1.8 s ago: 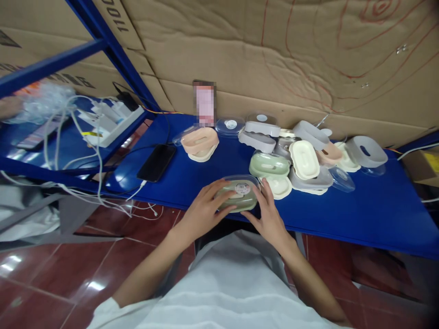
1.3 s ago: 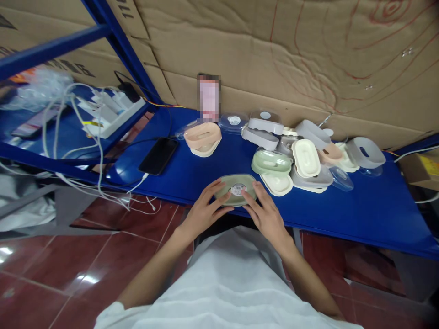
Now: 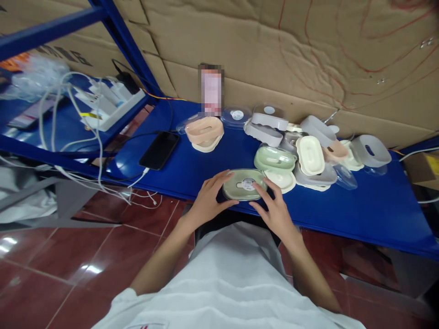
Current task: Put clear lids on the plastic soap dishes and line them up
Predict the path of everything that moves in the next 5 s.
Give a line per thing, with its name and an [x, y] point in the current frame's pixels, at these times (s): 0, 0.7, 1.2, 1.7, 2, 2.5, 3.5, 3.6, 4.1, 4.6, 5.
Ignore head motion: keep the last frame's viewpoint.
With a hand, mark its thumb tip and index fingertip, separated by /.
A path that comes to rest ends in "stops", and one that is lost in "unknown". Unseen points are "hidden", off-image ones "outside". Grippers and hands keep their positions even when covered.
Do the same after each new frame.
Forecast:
green soap dish: [244, 186] [382, 216] [378, 206] stops
clear lid with sticker: [246, 184] [389, 215] [384, 205] stops
pink soap dish: [204, 129] [204, 129] [206, 128] [228, 169] [232, 177] [233, 178] [236, 179] [236, 179] [314, 179] [413, 215] [413, 213]
cream soap dish base: [206, 144] [212, 146] [234, 182] [234, 182] [236, 192] hidden hidden hidden hidden hidden hidden
clear lid with sticker: [188, 123] [188, 123] [188, 123] [188, 123] [188, 123] [200, 126] [239, 175] [239, 177] [324, 183] [419, 214] [418, 212]
left hand: [237, 200]/[234, 175] [218, 163]/[217, 153] [210, 154]/[214, 141] [223, 185]/[229, 182] [226, 192]/[232, 182] [207, 138]/[199, 119] [226, 192]/[228, 183] [226, 192]/[228, 183] [227, 194]/[230, 175] [245, 198]/[253, 187] [271, 195]/[277, 195]
right hand: [254, 202]/[254, 182] [359, 216]/[405, 217] [295, 209]/[300, 195] [245, 197]/[245, 176] [246, 195]/[241, 184] [247, 196]/[240, 188] [251, 194]/[240, 182] [252, 194]/[240, 182] [307, 201]/[335, 183] [397, 226]/[431, 217] [331, 205]/[335, 188]

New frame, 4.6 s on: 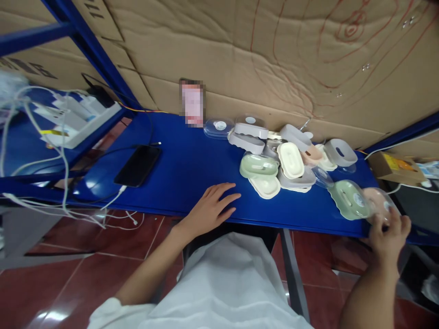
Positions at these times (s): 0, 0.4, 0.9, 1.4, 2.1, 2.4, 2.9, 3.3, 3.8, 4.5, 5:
green soap dish: [259, 166] [259, 166] [246, 175] [235, 191] [230, 197] [227, 197] [230, 197] [231, 196] [231, 195] [176, 152] [176, 152]
cream soap dish base: [265, 186] [264, 192] [233, 199] [234, 208] hidden hidden hidden hidden hidden hidden hidden
clear lid with sticker: hidden hidden [259, 166] [259, 166] [251, 174] [231, 189] [230, 194] [232, 193] [232, 192] [176, 148] [176, 148]
grey soap dish: [246, 143] [246, 143] [246, 143] [246, 143] [246, 143] [246, 143] [246, 143] [246, 143] [246, 143] [243, 156] [241, 173]
cream soap dish base: hidden hidden hidden hidden hidden hidden hidden hidden hidden [233, 137] [248, 146]
left hand: [232, 208]/[240, 196] [258, 202]/[263, 201] [222, 210]/[232, 196] [225, 206]/[230, 197] [221, 211]/[224, 198] [224, 210]/[221, 180] [224, 212]/[222, 186] [225, 210]/[223, 185] [225, 211]/[223, 187] [213, 151]/[222, 138] [233, 152]/[242, 145]
right hand: [369, 217]/[393, 206] [312, 205]/[314, 189] [254, 190]/[251, 182] [239, 215]/[235, 201] [255, 186]/[254, 170] [245, 207]/[235, 190] [240, 213]/[232, 198] [242, 212]/[235, 197] [242, 212]/[233, 198] [245, 172]/[242, 163] [239, 187]/[240, 179]

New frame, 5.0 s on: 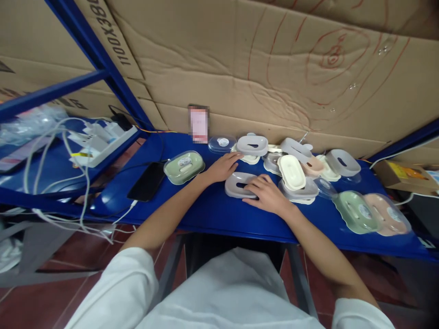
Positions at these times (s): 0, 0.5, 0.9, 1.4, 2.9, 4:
grey soap dish: [242, 186] [253, 171] [247, 170] [241, 172] [241, 180] [240, 177]
cream soap dish base: [250, 159] [242, 175] [239, 179] hidden hidden hidden
clear lid with sticker: [222, 143] [222, 143] [222, 143] [222, 143] [224, 153] [238, 174]
left hand: [237, 165]/[244, 158] [236, 177]/[238, 175] [236, 185]/[243, 162] [237, 182]/[239, 170] [226, 160]/[232, 152] [241, 187]/[243, 169]
right hand: [242, 199]/[244, 192] [256, 179]/[258, 176] [248, 179]/[248, 175] [246, 185]/[241, 179] [247, 190]/[246, 172] [248, 185]/[244, 173]

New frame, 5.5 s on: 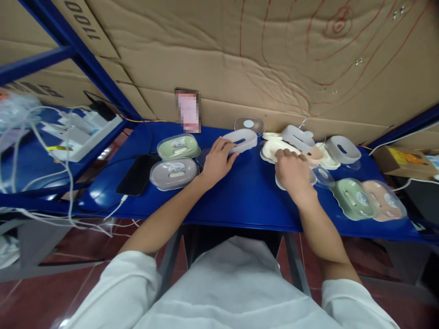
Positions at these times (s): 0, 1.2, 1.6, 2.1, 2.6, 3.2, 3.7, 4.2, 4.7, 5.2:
grey soap dish: [239, 141] [247, 165] [251, 163] [245, 163] [240, 160] [218, 146] [213, 142] stops
cream soap dish base: [278, 150] [241, 175] hidden hidden hidden hidden hidden hidden hidden hidden
clear lid with sticker: [204, 160] [213, 163] [221, 157] [244, 159] [239, 157] [219, 143] [213, 138] stops
grey soap dish on cream base: [296, 179] [296, 179] [296, 179] [296, 179] [296, 179] [290, 178] [253, 171] [247, 172] [243, 166] [238, 165]
clear lid with sticker: [324, 176] [324, 176] [324, 176] [324, 176] [324, 176] [324, 176] [324, 176] [324, 176] [304, 182] [267, 187]
left hand: [236, 153]/[236, 146] [207, 172]/[225, 163] [226, 163]/[231, 151] [243, 170]/[247, 156] [235, 169]/[243, 157] [221, 156]/[230, 143] [246, 179]/[248, 173] [241, 180]/[244, 174] [236, 175]/[236, 172] [229, 174]/[231, 171]
right hand: [278, 162]/[275, 158] [255, 176]/[249, 164] [255, 175]/[252, 164] [248, 175]/[252, 155] [247, 171]/[246, 148] [273, 161]/[283, 164] [257, 168]/[250, 160] [251, 185]/[245, 172] [298, 165]/[293, 164] [273, 194]/[266, 169]

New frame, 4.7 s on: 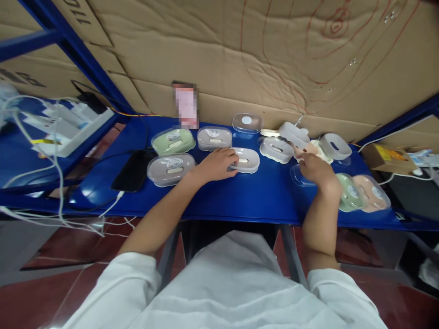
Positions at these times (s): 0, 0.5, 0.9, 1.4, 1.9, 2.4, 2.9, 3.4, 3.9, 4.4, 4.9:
grey soap dish on cream base: [243, 161] [238, 160] [237, 156] [243, 159] [239, 159] [238, 159] [234, 160] [217, 156] [217, 151] stops
clear lid with sticker: [303, 175] [267, 180] [259, 176] [243, 155] [237, 156] [236, 156] [231, 157] [216, 152] [217, 147] stops
grey soap dish on scalloped base: [276, 149] [276, 149] [276, 149] [276, 149] [276, 149] [276, 149] [276, 149] [276, 149] [276, 149] [274, 149] [270, 156]
clear lid with sticker: [247, 122] [247, 122] [247, 122] [247, 122] [247, 122] [247, 122] [247, 122] [245, 121] [244, 166] [247, 167] [252, 165]
left hand: [235, 170]/[235, 167] [229, 169]/[230, 166] [228, 166]/[229, 163] [236, 170]/[241, 147] [235, 171]/[238, 153] [232, 171]/[235, 152] [235, 171]/[234, 152] [218, 163]/[218, 149] [218, 157]/[226, 148] [241, 177]/[246, 171] [240, 170]/[251, 168]
right hand: [295, 160]/[290, 158] [272, 188]/[264, 164] [268, 189]/[259, 165] [250, 165]/[251, 147] [241, 170]/[240, 152] [242, 168]/[238, 153] [238, 171]/[237, 149] [250, 124]/[250, 112] [245, 175]/[240, 166] [279, 154]/[276, 147] [276, 153]/[274, 149]

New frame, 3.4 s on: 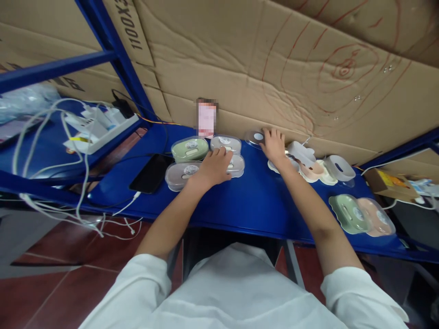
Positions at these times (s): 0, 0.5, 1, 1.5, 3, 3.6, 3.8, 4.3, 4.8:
grey soap dish on scalloped base: [286, 164] [286, 164] [283, 166] [280, 172] [280, 198] [260, 196] [259, 194] [261, 190] [265, 188]
clear lid with sticker: [258, 137] [254, 179] [257, 180] [262, 178] [260, 169] [261, 169] [265, 172] [262, 184] [264, 184]
left hand: [229, 174]/[231, 160] [232, 168]/[239, 160] [251, 189]/[255, 183] [251, 182]/[260, 181] [263, 204]/[274, 195] [251, 206]/[248, 198] [249, 203]/[245, 196] [253, 197]/[265, 174] [254, 196]/[266, 175]
right hand: [262, 140]/[263, 130] [255, 187]/[251, 179] [287, 171]/[285, 164] [286, 169]/[283, 166] [277, 212]/[274, 200] [269, 181]/[264, 175] [264, 182]/[268, 172] [266, 190]/[261, 177] [265, 201]/[263, 178]

